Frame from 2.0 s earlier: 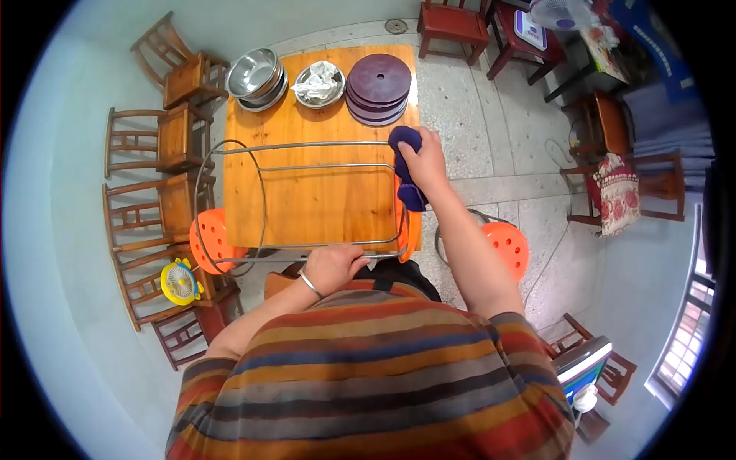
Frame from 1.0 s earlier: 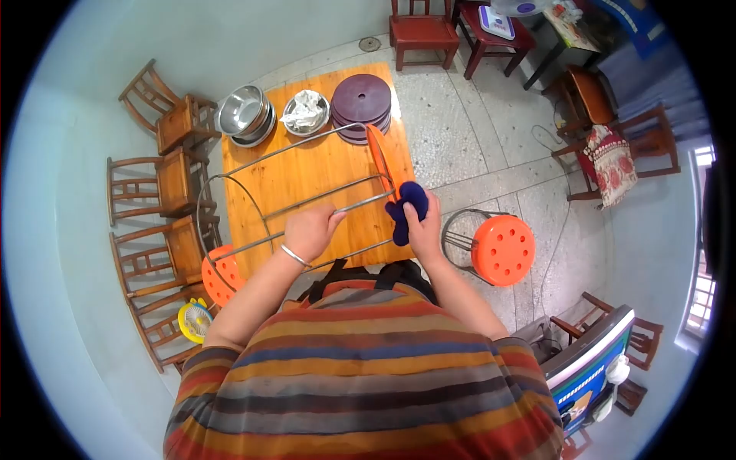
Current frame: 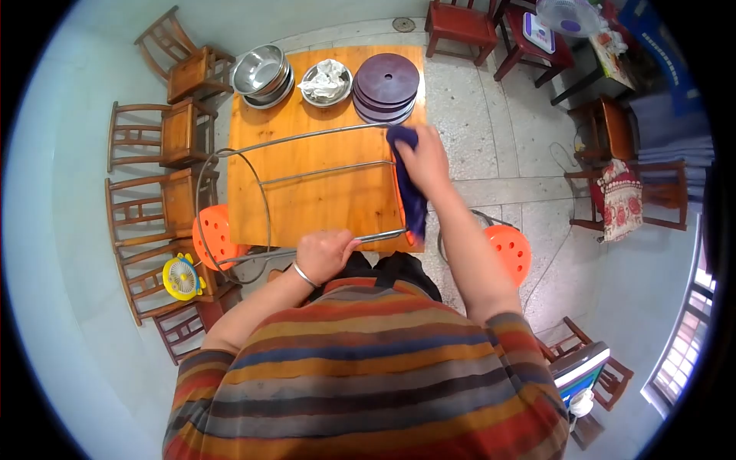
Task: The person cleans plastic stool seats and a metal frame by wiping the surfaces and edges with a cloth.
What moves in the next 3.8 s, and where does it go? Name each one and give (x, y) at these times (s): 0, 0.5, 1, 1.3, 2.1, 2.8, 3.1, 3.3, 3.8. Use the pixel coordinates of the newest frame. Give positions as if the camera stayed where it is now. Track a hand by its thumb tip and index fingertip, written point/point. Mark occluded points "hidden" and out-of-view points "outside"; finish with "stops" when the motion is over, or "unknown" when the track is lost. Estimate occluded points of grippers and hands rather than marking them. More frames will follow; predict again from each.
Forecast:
orange stool with metal legs: (398, 191) (400, 179) (385, 185) (319, 157) (200, 196) (211, 181) (206, 191) (206, 183) (214, 189)
dark blue cloth: (408, 179) (436, 247) (465, 240) (446, 220) (228, 225) (195, 224) (208, 168) (189, 225) (228, 228)
left hand: (358, 243)/(343, 247) (372, 223)/(360, 224) (251, 150)/(261, 179) (222, 172)/(234, 178) (184, 185)/(202, 174) (178, 186)/(182, 158) stops
right hand: (401, 144)/(409, 130) (431, 231)/(433, 227) (448, 206)/(441, 206) (419, 199)/(418, 201) (237, 218)/(220, 186) (202, 224)/(182, 205) (210, 161)/(200, 132) (198, 232)/(179, 210) (235, 192)/(212, 167)

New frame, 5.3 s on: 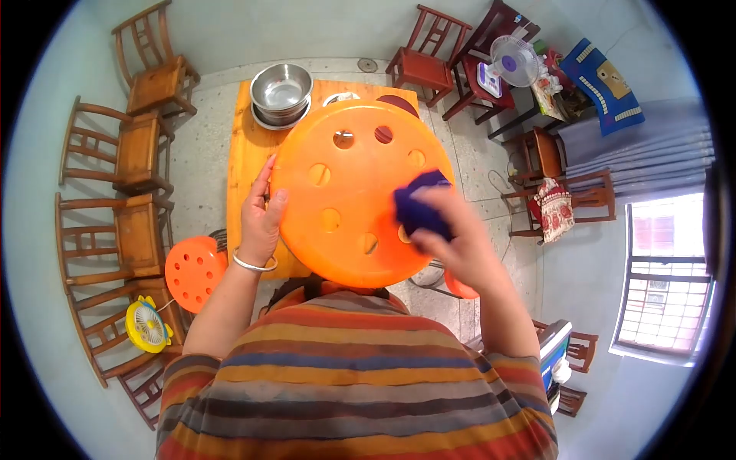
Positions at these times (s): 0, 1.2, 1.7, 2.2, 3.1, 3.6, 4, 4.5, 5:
orange stool with metal legs: (363, 192) (369, 192) (280, 233) (136, 346) (177, 290) (191, 277) stops
orange stool with metal legs: (461, 285) (461, 285) (461, 285) (461, 285) (461, 285) (461, 285) (461, 285) (461, 285) (466, 270)
dark blue cloth: (420, 205) (457, 143) (391, 153) (161, 305) (255, 246) (304, 255) (386, 261) (422, 276) (414, 284)
left hand: (284, 189)/(276, 158) (286, 242)/(273, 221) (220, 321)/(217, 280) (118, 398)/(110, 380) (163, 324)/(165, 314) (186, 311)/(192, 306) (327, 254)/(330, 245) (424, 259)/(426, 267) (415, 268)/(412, 274)
right hand: (419, 239)/(420, 200) (451, 132)/(443, 120) (392, 144)/(364, 136) (146, 295)/(146, 293) (248, 228)/(248, 236) (304, 237)/(296, 243) (389, 252)/(386, 241) (462, 275)/(457, 273) (457, 289)/(452, 287)

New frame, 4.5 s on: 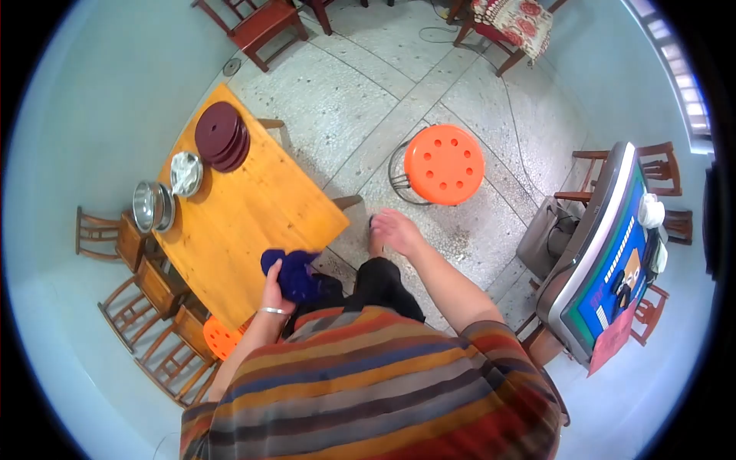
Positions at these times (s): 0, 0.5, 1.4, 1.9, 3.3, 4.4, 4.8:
orange stool with metal legs: (444, 164) (444, 164) (458, 111) (158, 255) (151, 273) (150, 281) (139, 289)
dark blue cloth: (293, 274) (302, 281) (274, 287) (191, 321) (126, 302) (269, 222) (167, 303)
left hand: (279, 259)/(298, 257) (286, 269)/(302, 268) (257, 278)/(277, 273) (180, 320)/(186, 311) (135, 322)/(117, 283) (150, 319)/(148, 305) (135, 306)/(124, 292)
right hand: (387, 212)/(381, 211) (447, 195)/(442, 196) (484, 176)/(481, 152) (195, 331)/(189, 265) (221, 314)/(201, 293) (260, 190)/(247, 194) (153, 316)/(159, 287)

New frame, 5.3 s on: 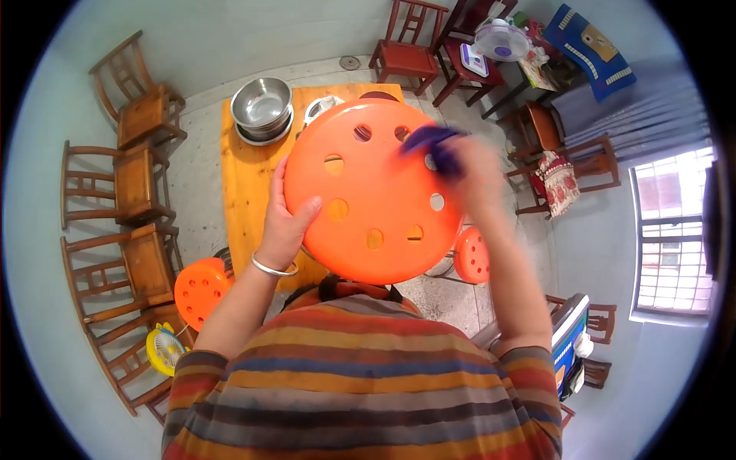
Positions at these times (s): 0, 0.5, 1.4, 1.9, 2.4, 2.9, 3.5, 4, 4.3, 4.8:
dark blue cloth: (435, 149) (319, 184) (393, 128) (485, 266) (468, 249) (435, 235) (439, 240) (486, 250) (489, 301) (501, 300)
left hand: (320, 200)/(295, 155) (321, 203)/(292, 157) (312, 194)/(291, 158) (312, 193)/(297, 157) (308, 193)/(292, 157) (312, 191)/(292, 156) (343, 286)/(358, 285) (383, 319)/(376, 307) (458, 299)/(473, 280) (453, 309)/(466, 302)
right hand: (449, 167)/(444, 143) (373, 195)/(348, 178) (386, 131)/(389, 108) (489, 257)/(488, 247) (486, 237)/(474, 216) (435, 249)/(444, 222) (442, 251)/(450, 225) (513, 239)/(495, 231) (513, 279)/(480, 265) (527, 282)/(515, 267)

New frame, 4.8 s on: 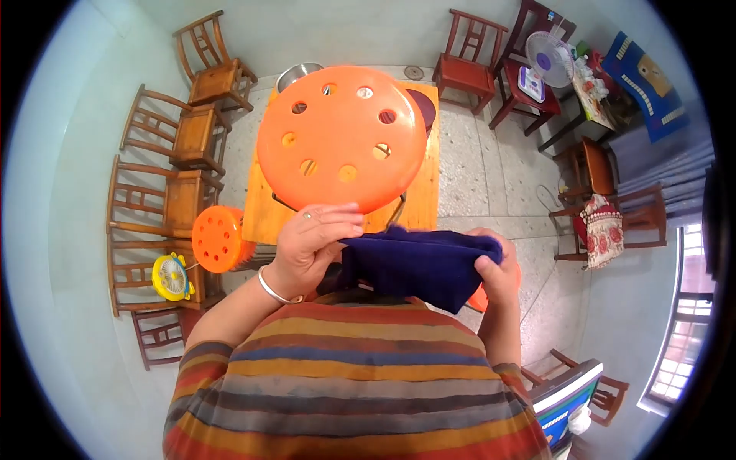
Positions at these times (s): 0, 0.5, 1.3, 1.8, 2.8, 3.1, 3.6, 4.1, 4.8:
dark blue cloth: (420, 264) (409, 240) (329, 169) (459, 147) (427, 219) (433, 194) (427, 154) (428, 164) (429, 135)
left hand: (344, 240)/(356, 233) (366, 192)/(378, 184) (266, 160)/(282, 155) (265, 153)/(286, 168) (268, 157)/(278, 153) (267, 113)/(261, 83) (302, 114)/(297, 81) stops
right hand: (470, 261)/(464, 244) (404, 240)/(392, 223) (289, 203)/(286, 183) (510, 152)/(489, 122) (419, 193)/(429, 182) (392, 196)/(399, 190) (402, 158)/(410, 123) (413, 186)/(412, 148) (410, 148)/(405, 119)

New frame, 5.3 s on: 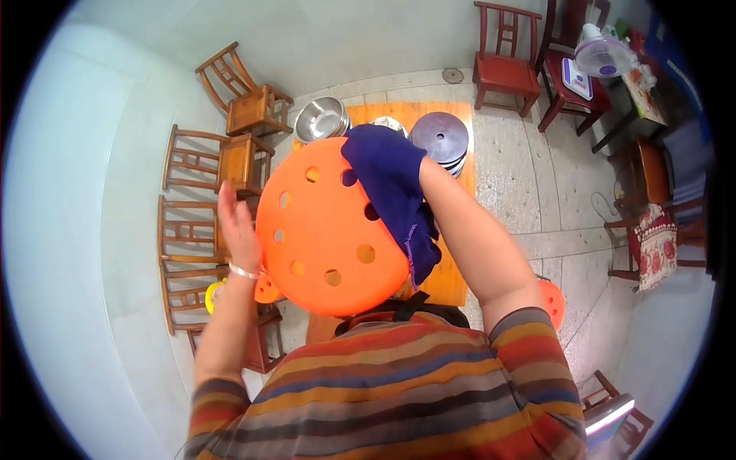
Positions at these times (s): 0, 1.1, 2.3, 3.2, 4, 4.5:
dark blue cloth: (392, 186) (419, 230) (400, 195) (433, 233) (387, 158) (392, 141)
left hand: (243, 211)/(228, 193) (283, 155)/(288, 143) stops
right hand: (352, 161)/(352, 159) (392, 227)/(399, 195) (371, 171)/(364, 147) (454, 230)/(442, 211) (386, 188)/(390, 180) (381, 157)/(395, 141)

